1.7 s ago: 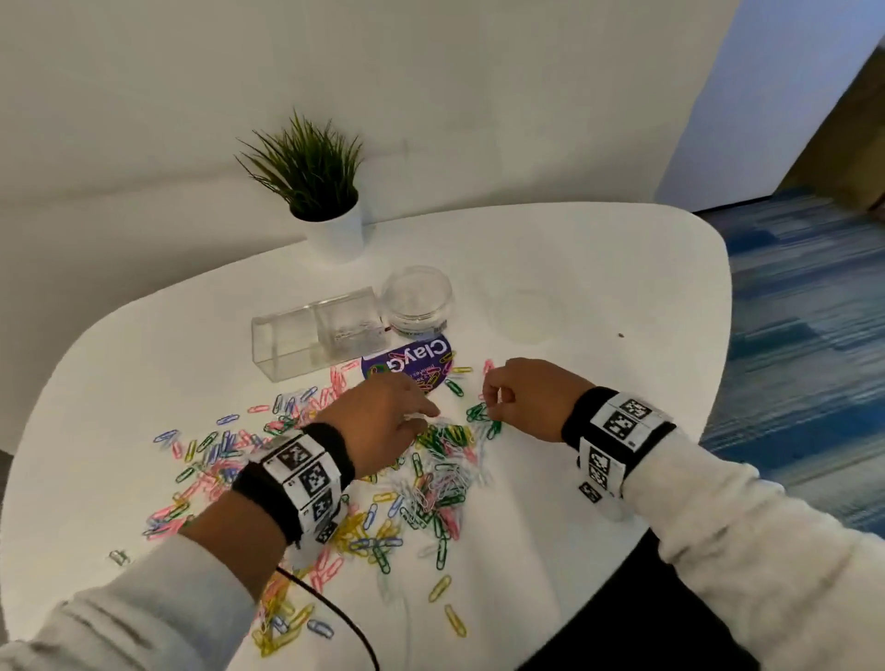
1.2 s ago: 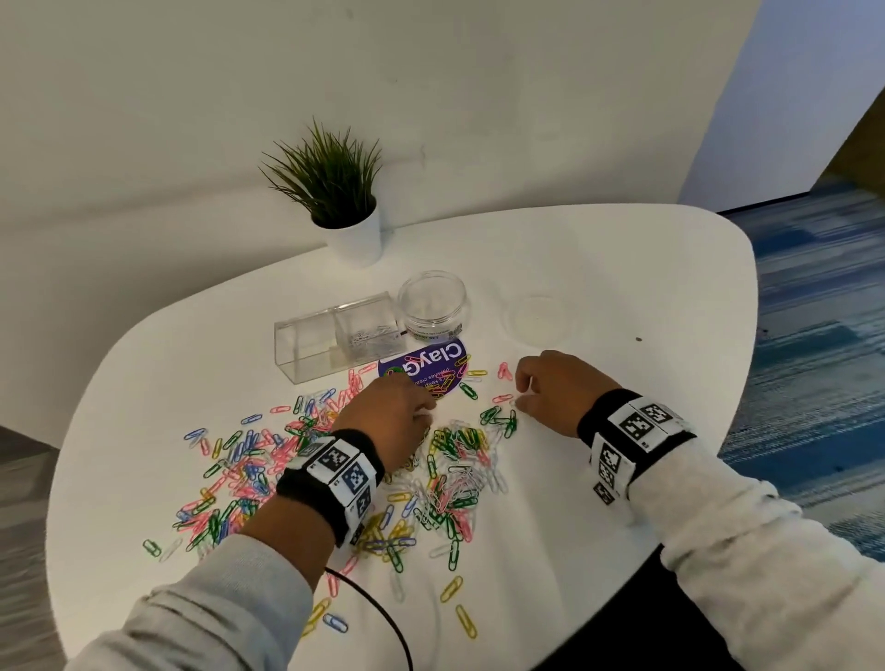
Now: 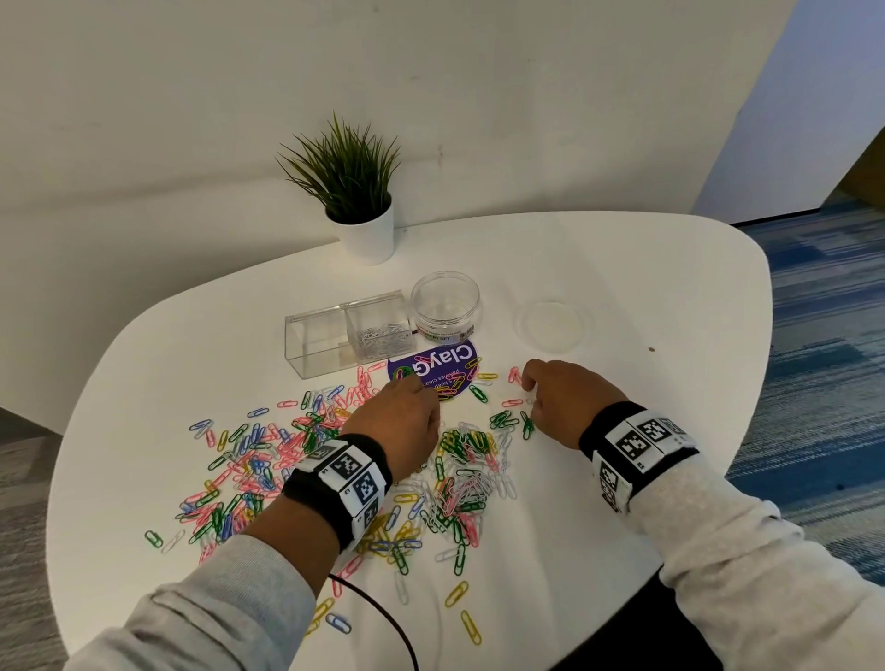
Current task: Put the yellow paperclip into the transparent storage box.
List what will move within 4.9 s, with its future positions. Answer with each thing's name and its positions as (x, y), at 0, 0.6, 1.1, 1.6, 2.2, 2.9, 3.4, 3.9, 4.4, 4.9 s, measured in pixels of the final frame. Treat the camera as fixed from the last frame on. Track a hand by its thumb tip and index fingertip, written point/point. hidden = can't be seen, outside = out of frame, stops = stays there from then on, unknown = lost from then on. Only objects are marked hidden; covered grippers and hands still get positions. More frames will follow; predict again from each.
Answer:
bunch of white paperclips: (532, 394) (532, 394) (531, 395) (538, 382) (534, 422) (532, 426) (531, 430) (470, 362) (410, 297) hidden
left hand: (437, 414)/(433, 415) (440, 416)/(440, 406) (425, 412)/(431, 408) (435, 413)/(431, 416) (453, 421)/(453, 417) (441, 410)/(438, 419) (431, 411)/(428, 418) (371, 305)/(375, 300) (347, 336)/(330, 300) (349, 337)/(331, 300)
right hand: (537, 403)/(527, 389) (505, 396)/(510, 403) (516, 398)/(524, 398) (540, 385)/(531, 371) (520, 427)/(520, 431) (509, 438)/(502, 436) (517, 436)/(519, 439) (518, 449)/(525, 446) (405, 308)/(392, 299) (404, 324)/(385, 330)

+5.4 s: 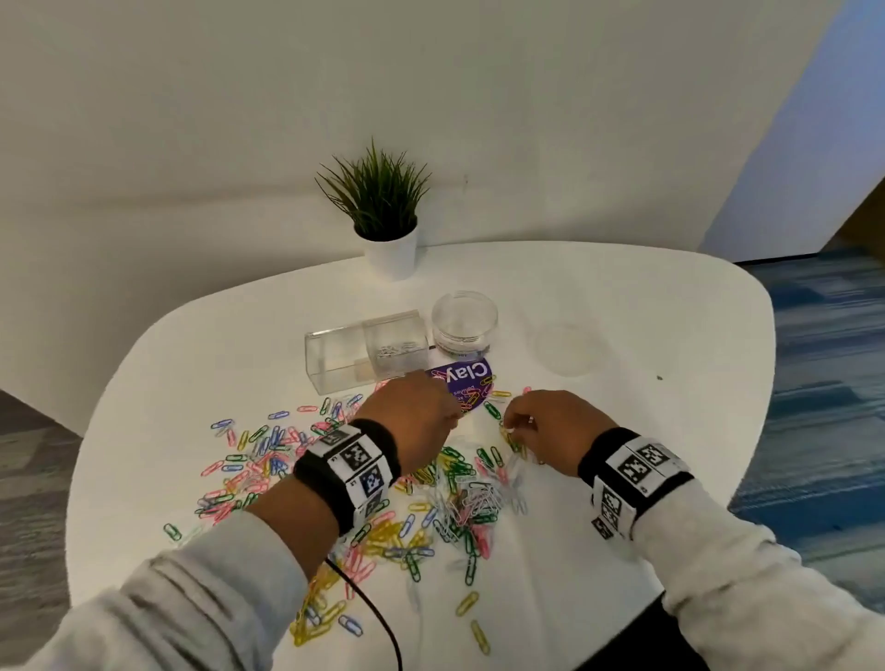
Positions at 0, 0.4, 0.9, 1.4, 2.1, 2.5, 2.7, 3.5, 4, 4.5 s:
bunch of white paperclips: hidden hidden hidden hidden hidden (546, 392) (545, 397) (539, 420) stops
bunch of white paperclips: hidden hidden hidden hidden hidden hidden hidden hidden (466, 453) (420, 444)
left hand: (453, 414)/(454, 415) (459, 438)/(441, 447) (454, 437)/(458, 443) (475, 447)/(472, 435) (462, 441)/(462, 446) (441, 416)/(455, 410) (427, 426)/(445, 427) (458, 427)/(467, 422) (480, 458)/(480, 462) (447, 437)/(447, 430)
right hand: (515, 429)/(507, 427) (519, 445)/(512, 429) (565, 434)/(552, 440) (534, 448)/(538, 445) (536, 451)/(538, 452) (548, 407)/(539, 398) (526, 447)/(512, 443) (550, 429)/(543, 412) (518, 478)/(515, 477) (540, 439)/(524, 427)

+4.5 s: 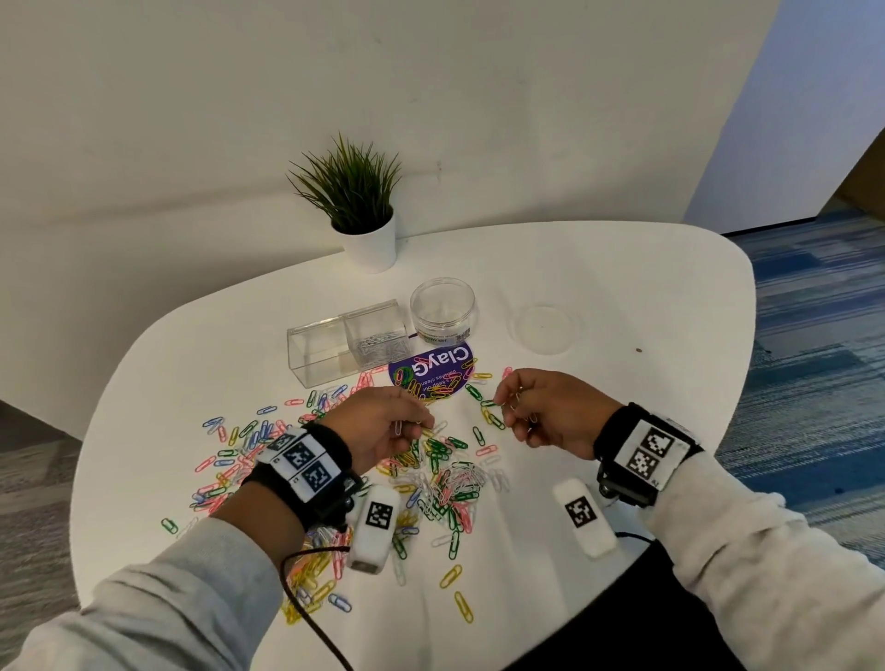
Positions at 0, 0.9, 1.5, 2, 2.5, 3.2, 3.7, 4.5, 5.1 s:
bunch of white paperclips: (400, 427) (424, 409) (370, 387) hidden hidden hidden hidden hidden hidden
left hand: (426, 420)/(424, 412) (442, 405)/(435, 417) (374, 372)/(385, 365) (354, 292)/(362, 293) (363, 377)/(374, 371) (420, 476)/(428, 473) (436, 472)/(437, 479) (446, 468)/(433, 484) (454, 482)/(457, 476)
right hand: (516, 416)/(500, 405) (511, 444)/(502, 443) (508, 430)/(512, 429) (397, 296)/(381, 299) (475, 424)/(474, 423) (516, 461)/(499, 462) (488, 472)/(487, 461) (479, 475)/(474, 475) (504, 433)/(498, 434)

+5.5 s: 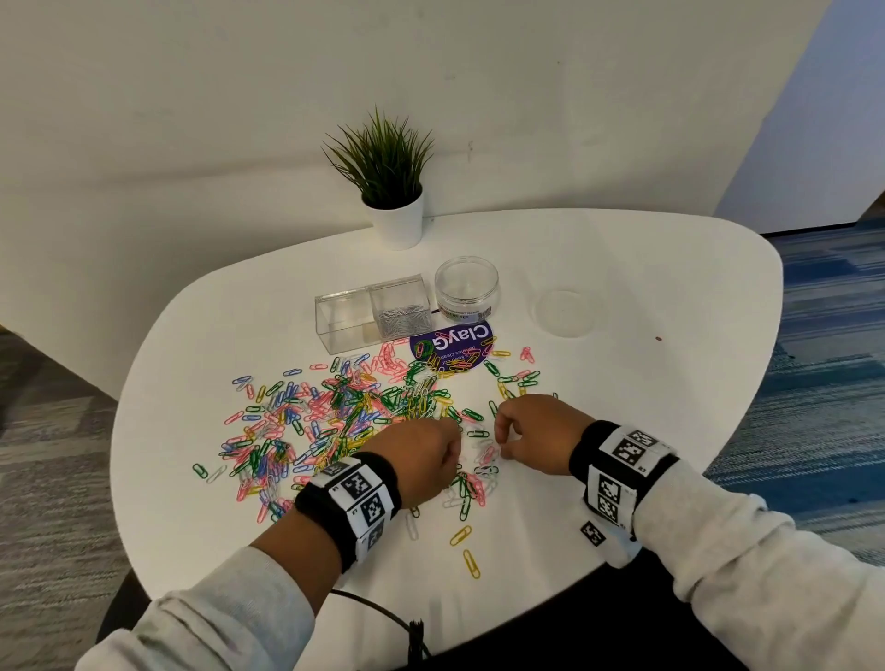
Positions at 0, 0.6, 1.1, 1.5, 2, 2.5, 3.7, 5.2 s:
left hand: (453, 448)/(451, 453) (388, 347)/(383, 364) (374, 291)/(390, 295) (412, 399)/(428, 396) (462, 445)/(466, 434) (455, 433)/(462, 439) (470, 444)/(474, 439) (352, 326)/(360, 298)
right hand: (497, 446)/(497, 439) (503, 374)/(492, 367) (409, 269)/(395, 271) (492, 425)/(483, 425) (520, 444)/(523, 444) (529, 428)/(510, 436) (515, 425)/(526, 431) (405, 285)/(400, 281)

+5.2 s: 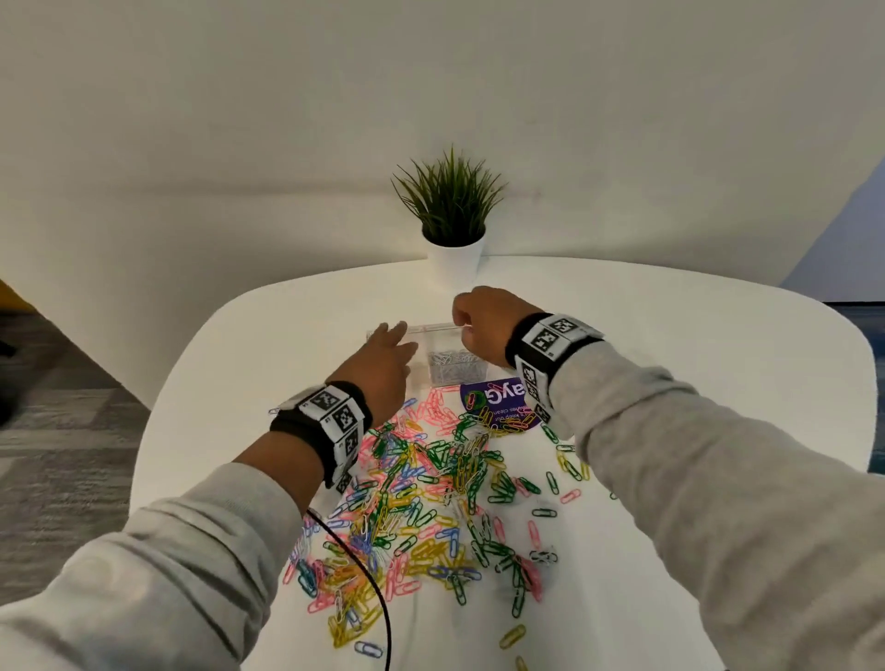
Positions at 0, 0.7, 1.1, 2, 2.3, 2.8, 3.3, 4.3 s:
left hand: (404, 368)/(414, 338) (434, 422)/(451, 412) (460, 419)/(473, 404) (453, 416)/(483, 405) (480, 426)/(476, 420) (463, 406)/(463, 411) (439, 334)/(445, 334) (461, 454)/(462, 447)
right hand: (467, 332)/(461, 327) (504, 409)/(491, 406) (487, 416)/(482, 415) (515, 418)/(504, 406) (502, 427)/(490, 423) (544, 414)/(522, 408) (519, 416)/(516, 418) (479, 445)/(472, 435)

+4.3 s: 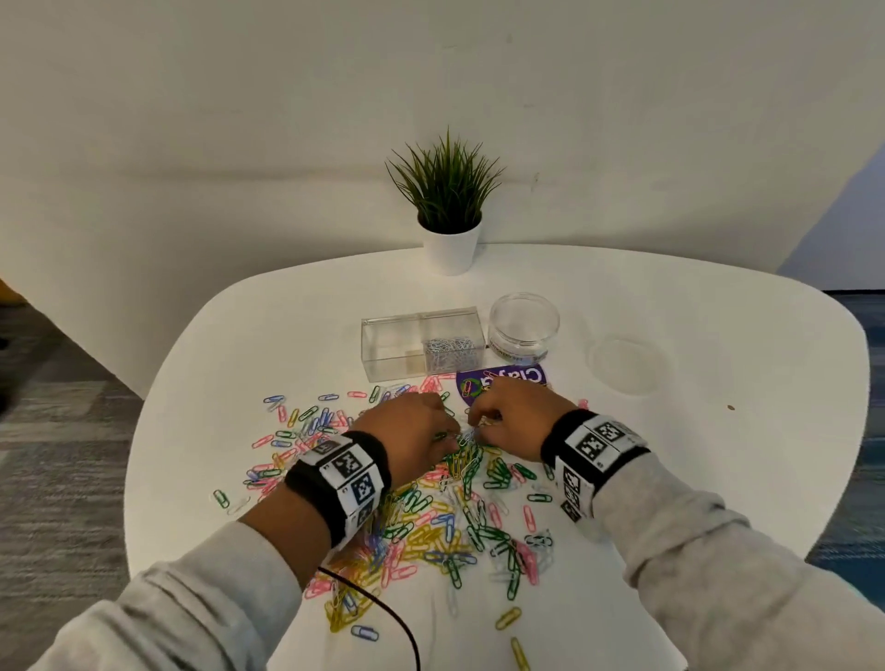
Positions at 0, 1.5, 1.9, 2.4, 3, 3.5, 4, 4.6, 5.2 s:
left hand: (457, 440)/(458, 434) (427, 408)/(440, 406) (445, 427)/(449, 421) (435, 405)/(429, 418) (409, 385)/(416, 388) (452, 415)/(434, 412) (431, 348)/(424, 360) (433, 330)/(438, 305) (443, 428)/(455, 416)
right hand: (475, 431)/(468, 422) (475, 410)/(464, 411) (474, 415)/(477, 412) (487, 412)/(495, 415) (521, 386)/(506, 370) (481, 428)/(480, 423) (484, 363)/(484, 366) (490, 330)/(468, 333) (494, 418)/(479, 418)

